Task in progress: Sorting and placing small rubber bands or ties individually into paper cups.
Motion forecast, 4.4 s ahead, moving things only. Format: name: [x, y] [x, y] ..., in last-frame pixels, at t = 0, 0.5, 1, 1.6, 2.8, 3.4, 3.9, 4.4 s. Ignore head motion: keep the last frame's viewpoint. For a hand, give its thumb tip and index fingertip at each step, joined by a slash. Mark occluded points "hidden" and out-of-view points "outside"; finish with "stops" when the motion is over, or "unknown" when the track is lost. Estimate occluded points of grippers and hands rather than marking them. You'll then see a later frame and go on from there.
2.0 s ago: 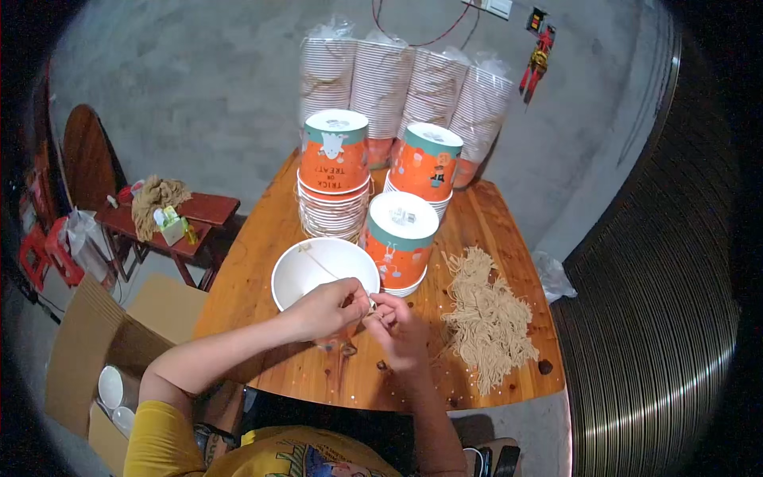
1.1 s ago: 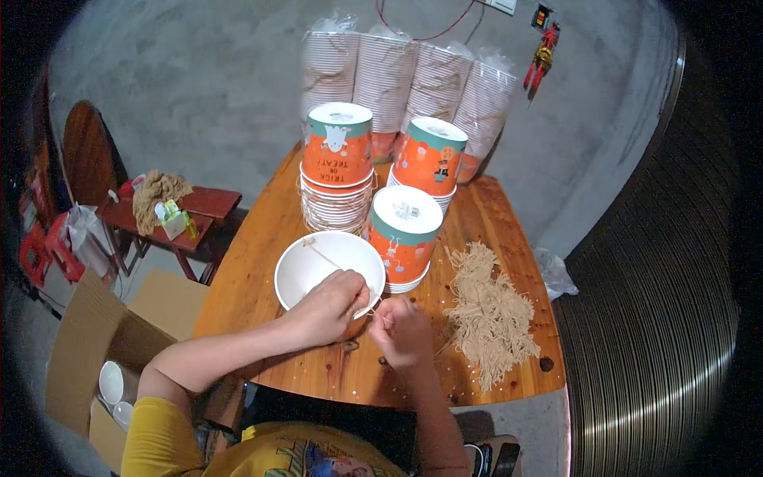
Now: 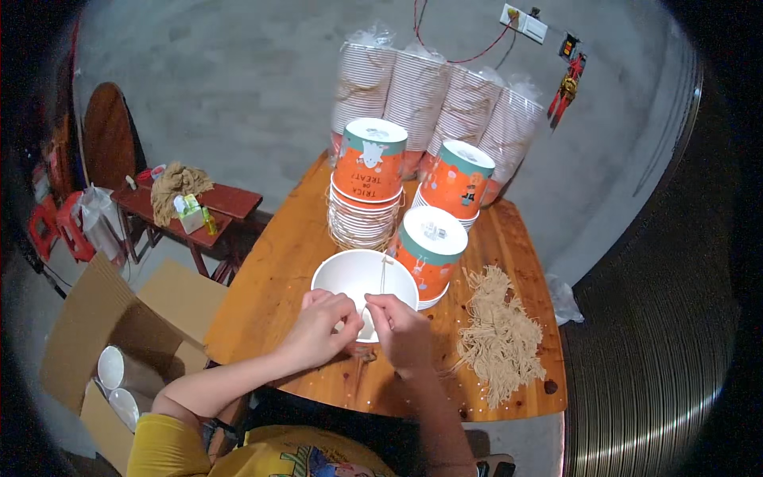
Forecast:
orange Halloween paper bucket: [364, 297] [329, 311] [354, 105] [377, 156] stops
orange Halloween paper bucket: [428, 252] [428, 252] [428, 252] [428, 252] [444, 223] [364, 301] [354, 294] [360, 297]
piece of tan twine: [383, 283] [351, 307] hidden hidden hidden hidden hidden hidden
left hand: [360, 323]/[349, 323] [327, 308]/[327, 303] [251, 76]/[261, 64] [369, 160]/[368, 125] [394, 189]/[405, 179] [324, 261]/[328, 230] [334, 344]/[359, 330] [364, 389]/[380, 379]
right hand: [372, 305]/[373, 298] [386, 330]/[381, 319] [384, 155]/[378, 159] [367, 261]/[365, 247] [451, 263]/[483, 240] [478, 359]/[479, 353] [469, 363]/[471, 359] [470, 354]/[473, 351]

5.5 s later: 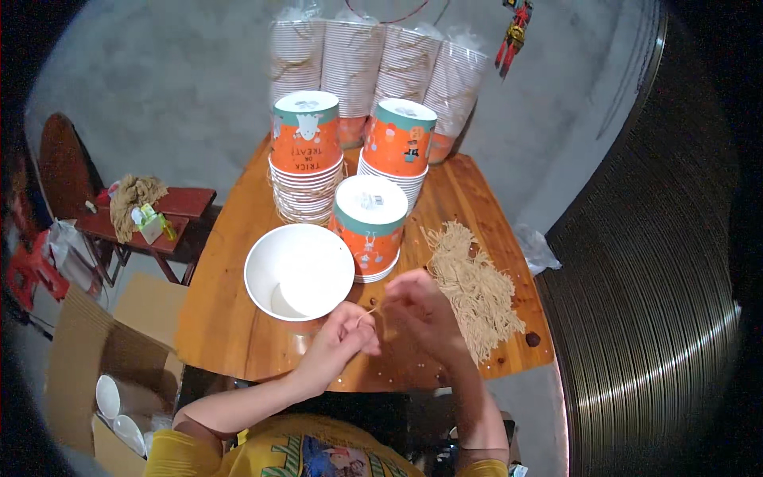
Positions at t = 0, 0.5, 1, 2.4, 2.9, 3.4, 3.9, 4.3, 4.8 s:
orange Halloween paper bucket: [299, 274] [299, 274] [298, 270] [268, 284] [271, 288] [277, 288] [274, 287] [280, 287] [284, 284]
piece of tan twine: [377, 309] [359, 326] [360, 298] [369, 326] [374, 327] [325, 310] [321, 289] [333, 294] [340, 290]
left hand: [369, 325]/[376, 323] [344, 335]/[340, 335] [345, 313]/[336, 306] [273, 326]/[299, 271] [287, 332]/[307, 289] [319, 310]/[313, 309] [314, 288]/[316, 276] [324, 296]/[327, 292] [339, 300]/[341, 303]
right hand: [389, 308]/[390, 295] [388, 311]/[387, 301] [367, 305]/[365, 300] [315, 293]/[317, 291] [316, 305]/[319, 302] [328, 314]/[325, 316] [322, 294]/[324, 290] [338, 295]/[342, 293] [345, 282]/[348, 285]

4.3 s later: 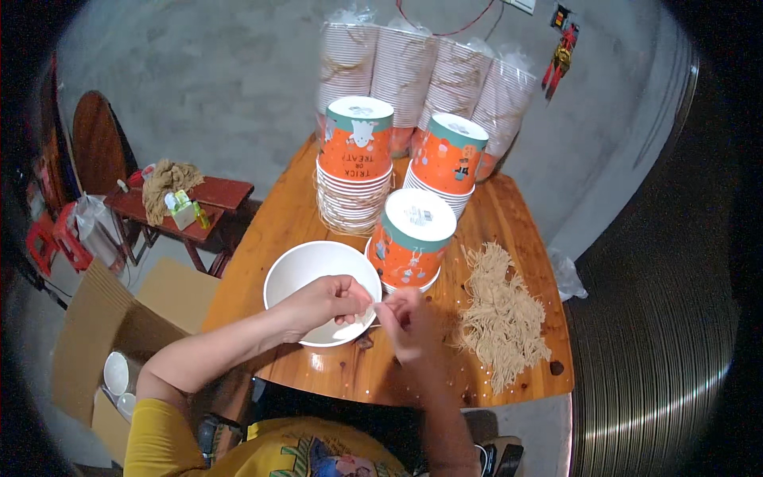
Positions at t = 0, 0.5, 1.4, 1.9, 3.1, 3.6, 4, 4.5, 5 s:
orange Halloween paper bucket: [322, 293] [327, 291] [331, 289] [335, 287] [341, 285] stops
piece of tan twine: [373, 305] [382, 302] [373, 316] [386, 309] [382, 305] [381, 306] [382, 306] [382, 313] [386, 317]
left hand: [366, 307]/[368, 303] [381, 313]/[381, 315] [374, 310]/[376, 307] [377, 312]/[382, 304] [374, 309]/[374, 292] [377, 307]/[380, 277] [379, 312]/[383, 279] [368, 313]/[369, 311] [374, 317]/[372, 314]
right hand: [379, 307]/[384, 306] [389, 295]/[391, 298] [371, 326]/[371, 319] [385, 314]/[391, 313] [384, 318]/[391, 316] [390, 317]/[392, 309] [392, 317]/[393, 311] [392, 318]/[395, 316] [394, 322]/[397, 320]

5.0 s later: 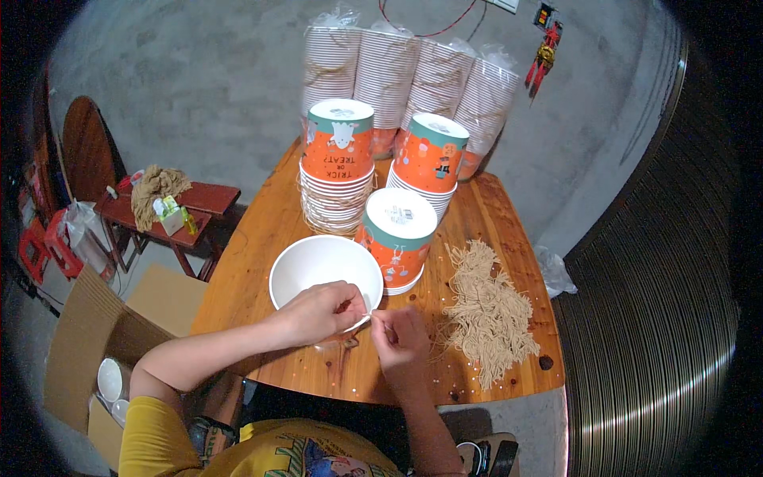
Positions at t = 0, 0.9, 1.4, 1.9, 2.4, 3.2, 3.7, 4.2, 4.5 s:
orange Halloween paper bucket: [325, 285] [325, 285] [324, 286] [329, 282] [326, 286] [311, 284] [297, 281] stops
piece of tan twine: [368, 315] [369, 315] [343, 312] [340, 301] [331, 297] [346, 279] [331, 270] [318, 262] [323, 263]
left hand: [357, 315]/[355, 313] [349, 312]/[343, 307] [311, 328]/[305, 314] [324, 315]/[317, 318] [284, 317]/[290, 311] [276, 284]/[282, 272] [291, 303]/[296, 294] [281, 303]/[298, 286] [291, 309]/[309, 295]
right hand: [377, 320]/[380, 318] [382, 324]/[384, 321] [362, 305]/[360, 298] [347, 297]/[347, 291] [344, 297]/[348, 294] [429, 314]/[429, 304] [448, 286]/[433, 301] [360, 306]/[355, 304] [330, 317]/[330, 312]

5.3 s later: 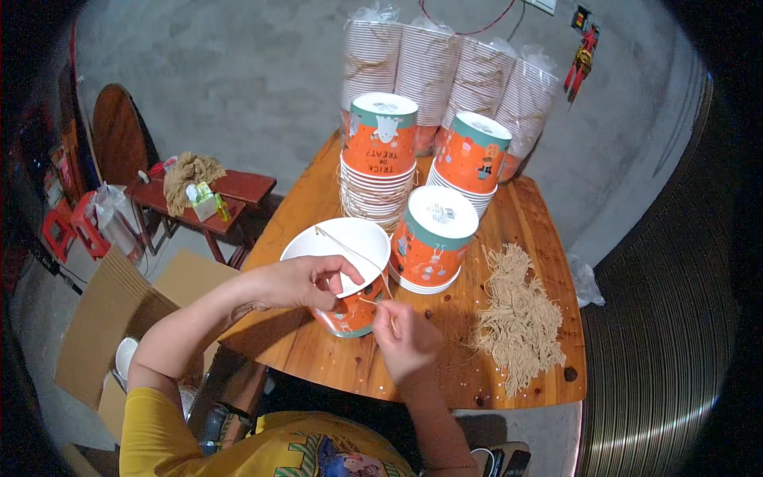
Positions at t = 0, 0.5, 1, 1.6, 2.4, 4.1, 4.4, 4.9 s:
orange Halloween paper bucket: [339, 274] [338, 275] [343, 281] [346, 282] [349, 277] [353, 288] stops
piece of tan twine: [376, 266] [376, 266] [374, 279] [357, 270] [345, 260] [363, 269] stops
left hand: [334, 310]/[357, 289] [337, 312]/[363, 287] [374, 319]/[375, 318] [371, 303]/[370, 299] [382, 288]/[382, 286] [402, 306]/[399, 308] [398, 311]/[398, 307] [390, 316]/[402, 295]
right hand: [375, 311]/[385, 304] [371, 309]/[378, 304] [386, 326]/[390, 325] [399, 310]/[399, 304] [386, 302]/[389, 298] [405, 319]/[411, 313] [396, 323]/[400, 318] [401, 316]/[405, 310]

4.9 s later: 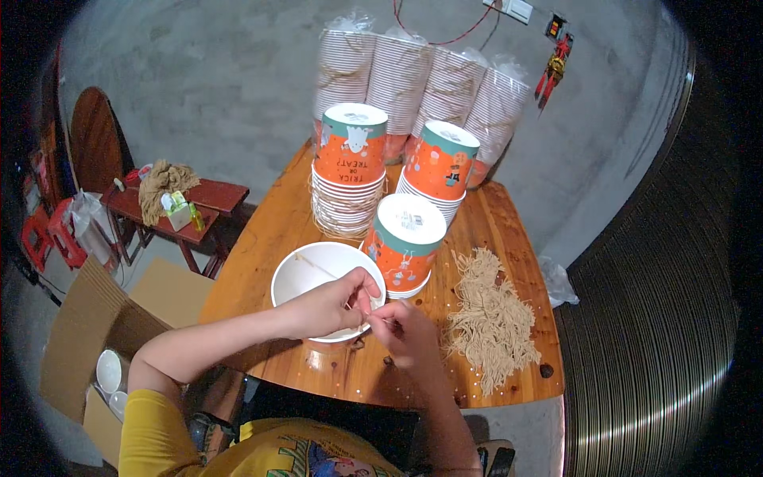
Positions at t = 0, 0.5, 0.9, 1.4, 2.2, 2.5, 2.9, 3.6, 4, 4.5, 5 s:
piece of tan twine: [331, 274] [327, 275] [328, 274] [331, 277] [329, 277] [330, 277] [337, 280] [334, 277] [343, 279] [358, 291] [338, 270]
left hand: [363, 320]/[374, 300] [363, 321]/[364, 316] [361, 317]/[358, 310] [361, 315]/[357, 310] [368, 317]/[365, 301] [369, 318]/[366, 301] [365, 320]/[364, 309] [358, 316]/[354, 315] [357, 318]/[351, 317] [353, 343]/[342, 323] [347, 334]/[333, 334]
right hand: [373, 320]/[377, 314] [369, 321]/[376, 317] [369, 321]/[377, 322] [371, 322]/[377, 320] [375, 322]/[378, 317] [378, 323]/[380, 318] [382, 321]/[385, 319] [382, 330]/[384, 327] [382, 330]/[385, 325] [393, 328]/[396, 324] [355, 322]/[354, 314]

